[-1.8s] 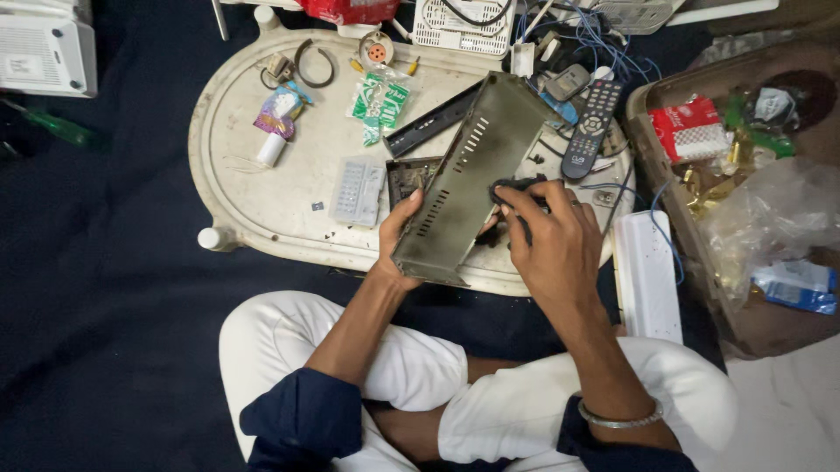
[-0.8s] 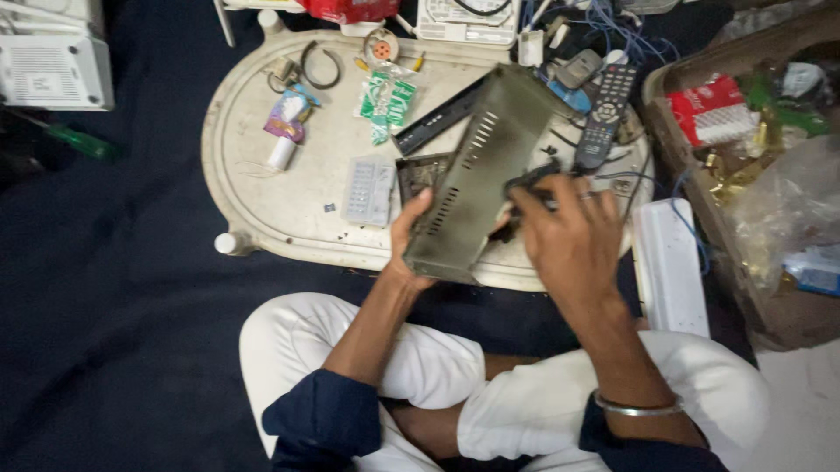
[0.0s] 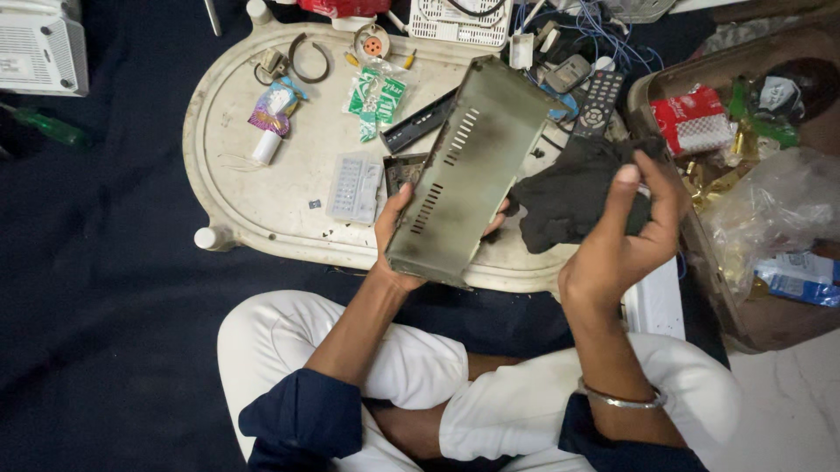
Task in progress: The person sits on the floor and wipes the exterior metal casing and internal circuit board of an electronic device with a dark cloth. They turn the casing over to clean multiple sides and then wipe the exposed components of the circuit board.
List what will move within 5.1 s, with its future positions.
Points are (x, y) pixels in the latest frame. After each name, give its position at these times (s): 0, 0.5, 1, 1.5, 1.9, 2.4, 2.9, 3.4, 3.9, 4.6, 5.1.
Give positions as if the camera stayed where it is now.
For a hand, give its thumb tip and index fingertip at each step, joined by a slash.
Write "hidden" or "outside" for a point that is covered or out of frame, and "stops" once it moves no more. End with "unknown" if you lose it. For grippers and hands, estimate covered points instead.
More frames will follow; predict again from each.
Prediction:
grey vented metal casing cover: (470, 170) (475, 178) (485, 202) (477, 199) (487, 208) (498, 199) (484, 193) (493, 212) (484, 209) stops
dark cloth: (577, 194) (499, 172) (500, 181) (490, 204) (511, 197) (515, 210) (491, 192) (516, 188) (516, 180) (531, 173) (546, 191)
left hand: (406, 181)/(483, 175) (417, 199)/(460, 196) (443, 207)/(472, 182) (434, 200)/(466, 189) (448, 207)/(474, 189) (455, 197)/(489, 201) (436, 196)/(468, 195) (448, 205)/(482, 216) (446, 199)/(480, 205) (442, 200)/(473, 210) (438, 204)/(473, 216)
right hand: (625, 172)/(634, 157) (507, 200)/(537, 144) (485, 204)/(497, 164) (488, 213)/(489, 176) (483, 204)/(502, 175) (492, 214)/(495, 189) (468, 218)/(472, 189) (508, 211)/(491, 175) (509, 204)/(494, 176) (513, 197)/(507, 160) (541, 202)/(524, 168)

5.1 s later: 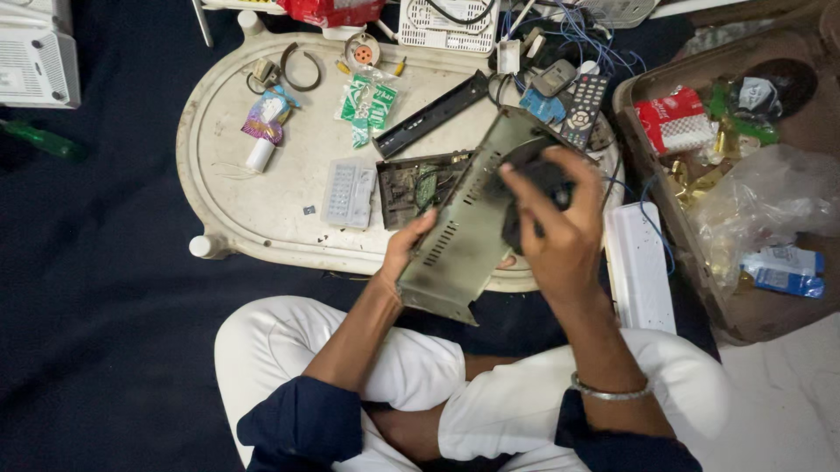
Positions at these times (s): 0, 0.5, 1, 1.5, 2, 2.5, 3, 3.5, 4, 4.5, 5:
grey vented metal casing cover: (475, 216) (459, 188) (467, 200) (463, 212) (466, 225) (468, 222) (477, 207) (470, 210) (472, 208) (472, 210) (472, 219)
dark cloth: (535, 197) (488, 231) (522, 226) (483, 153) (505, 156) (497, 151) (451, 177) stops
left hand: (430, 211)/(465, 221) (461, 220)/(447, 166) (449, 206)/(461, 202) (436, 203)/(449, 183) (433, 210)/(459, 195) (428, 212)/(460, 195) (421, 213)/(441, 195) (415, 209)/(445, 196) (413, 204)/(448, 189) (408, 213)/(430, 188) (407, 210)/(425, 193)
right hand: (531, 208)/(514, 175) (487, 201)/(490, 182) (509, 199)/(512, 182) (468, 207)/(464, 162) (481, 197)/(492, 146) (470, 199)/(477, 147) (446, 226)/(431, 178) (447, 223)/(447, 172) (446, 216)/(445, 169) (447, 228)/(442, 178) (455, 225)/(437, 178)

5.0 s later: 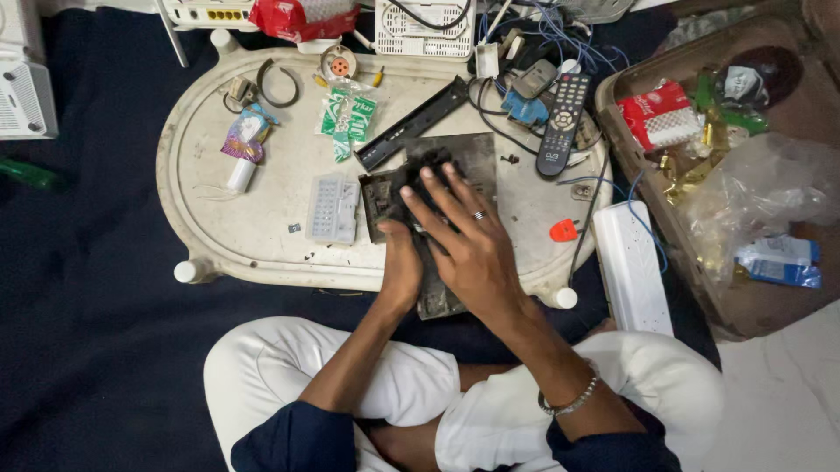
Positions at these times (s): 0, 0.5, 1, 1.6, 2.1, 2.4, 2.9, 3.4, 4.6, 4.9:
grey vented metal casing cover: (454, 223) (469, 229) (467, 231) (444, 219) (433, 218) (443, 225) (435, 222) (421, 229) (424, 226) (438, 240)
dark cloth: (423, 186) (459, 162) (456, 161) (426, 188) (430, 190) (422, 190) (503, 201) (434, 244) (423, 243) (445, 212)
left hand: (385, 219)/(407, 200) (415, 227)/(429, 207) (408, 225)/(426, 197) (378, 228)/(408, 194) (372, 237)/(415, 190) (382, 223)/(419, 211) (409, 213)/(408, 194) (381, 208)/(434, 207) (368, 205)/(438, 194) (400, 215)/(448, 218)
right hand: (429, 232)/(405, 187) (460, 214)/(438, 171) (457, 212)/(442, 168) (420, 233)/(410, 188) (418, 236)/(425, 186) (412, 236)/(409, 186) (510, 182)/(500, 172) (420, 236)/(424, 211) (448, 263)/(421, 246) (465, 228)/(441, 208)

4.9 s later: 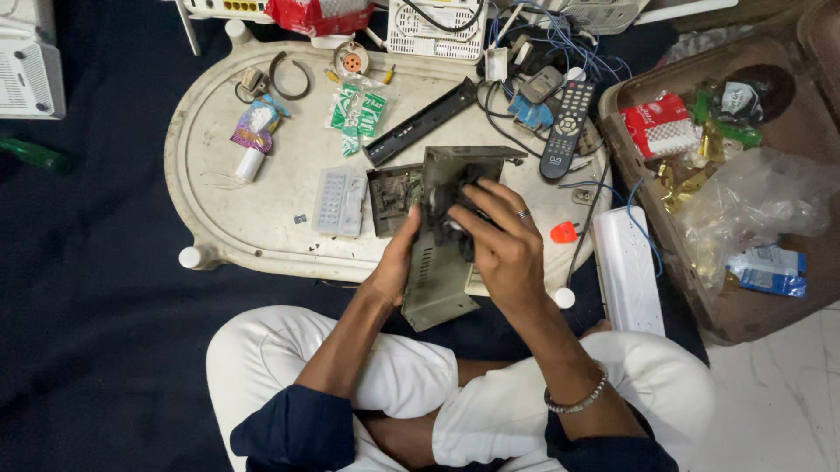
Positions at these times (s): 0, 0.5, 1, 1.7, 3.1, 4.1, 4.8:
grey vented metal casing cover: (446, 236) (383, 196) (425, 211) (475, 136) (445, 127) stops
dark cloth: (459, 207) (453, 256) (524, 234) (541, 173) (506, 258) stops
open device chassis with circuit board: (399, 198) (399, 198) (399, 198) (399, 198) (435, 199) (439, 215) (436, 215)
left hand: (411, 209)/(456, 215) (324, 180)/(400, 151) (368, 184)/(415, 177) (440, 214)/(444, 215) (418, 214)/(386, 188) (422, 213)/(383, 200) (430, 225)/(404, 202)
right hand: (477, 224)/(456, 203) (449, 262)/(441, 236) (489, 206)/(509, 188) (508, 175)/(519, 164) (484, 232)/(508, 170) (495, 231)/(497, 216) (494, 231)/(499, 199)

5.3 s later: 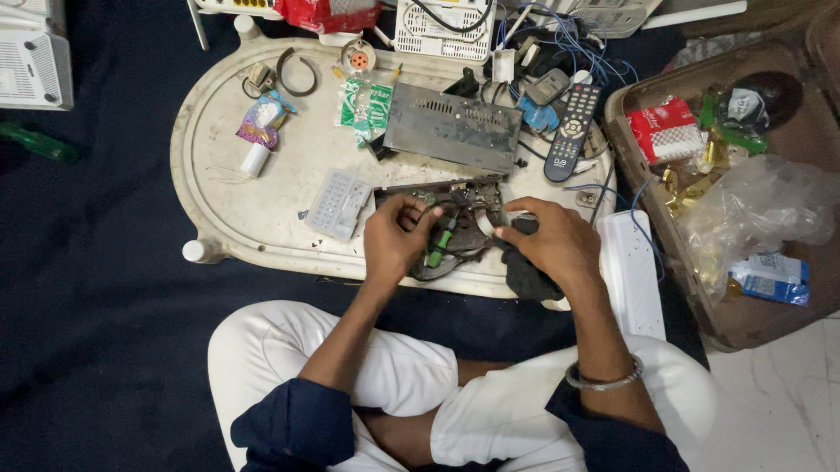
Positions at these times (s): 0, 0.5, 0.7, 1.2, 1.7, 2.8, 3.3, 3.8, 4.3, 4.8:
dark cloth: (530, 269) (515, 287) (521, 258) (515, 264) (524, 253) (489, 223) (520, 210) (494, 236) (508, 222) (507, 234)
black power cord with plug: (440, 210) (424, 178) (386, 163) (388, 194) (419, 197) (466, 216) (473, 194) (471, 218) (474, 210) (469, 201)
left hand: (438, 212)/(423, 211) (416, 195)/(416, 191) (373, 183)/(378, 175) (364, 182)/(368, 177) (336, 167)/(350, 169) (471, 236)/(469, 229) (448, 209)/(457, 203) (460, 223)/(464, 216) (448, 214)/(453, 208) (442, 210)/(446, 205)
right hand: (494, 235)/(507, 211) (469, 265)/(467, 243) (492, 219)/(490, 206) (483, 232)/(480, 211) (511, 221)/(515, 209) (482, 191)/(483, 181) (573, 161)/(537, 167) (481, 189)/(477, 186) (523, 165)/(495, 179) (506, 177)/(489, 195)

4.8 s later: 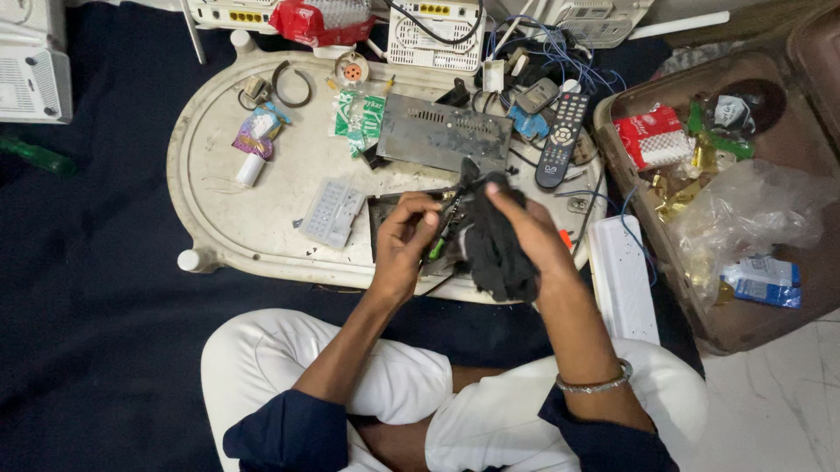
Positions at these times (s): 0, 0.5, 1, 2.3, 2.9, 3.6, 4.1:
dark cloth: (499, 243) (480, 271) (507, 278) (499, 276) (492, 273) (496, 253) (502, 234)
black power cord with plug: (450, 210) (432, 212) (390, 203) (380, 198) (360, 174) (378, 172) (393, 177)
left hand: (434, 220)/(438, 215) (431, 212)/(453, 206) (346, 178)/(369, 184) (420, 203)/(431, 201) (441, 218)/(450, 208) (444, 221)/(456, 207) (455, 240)/(464, 204)
right hand: (496, 187)/(481, 205) (446, 231)/(445, 240) (466, 248)/(463, 256) (460, 244)/(456, 248) (461, 238)/(453, 242) (486, 202)/(474, 205) (519, 185)/(502, 184)

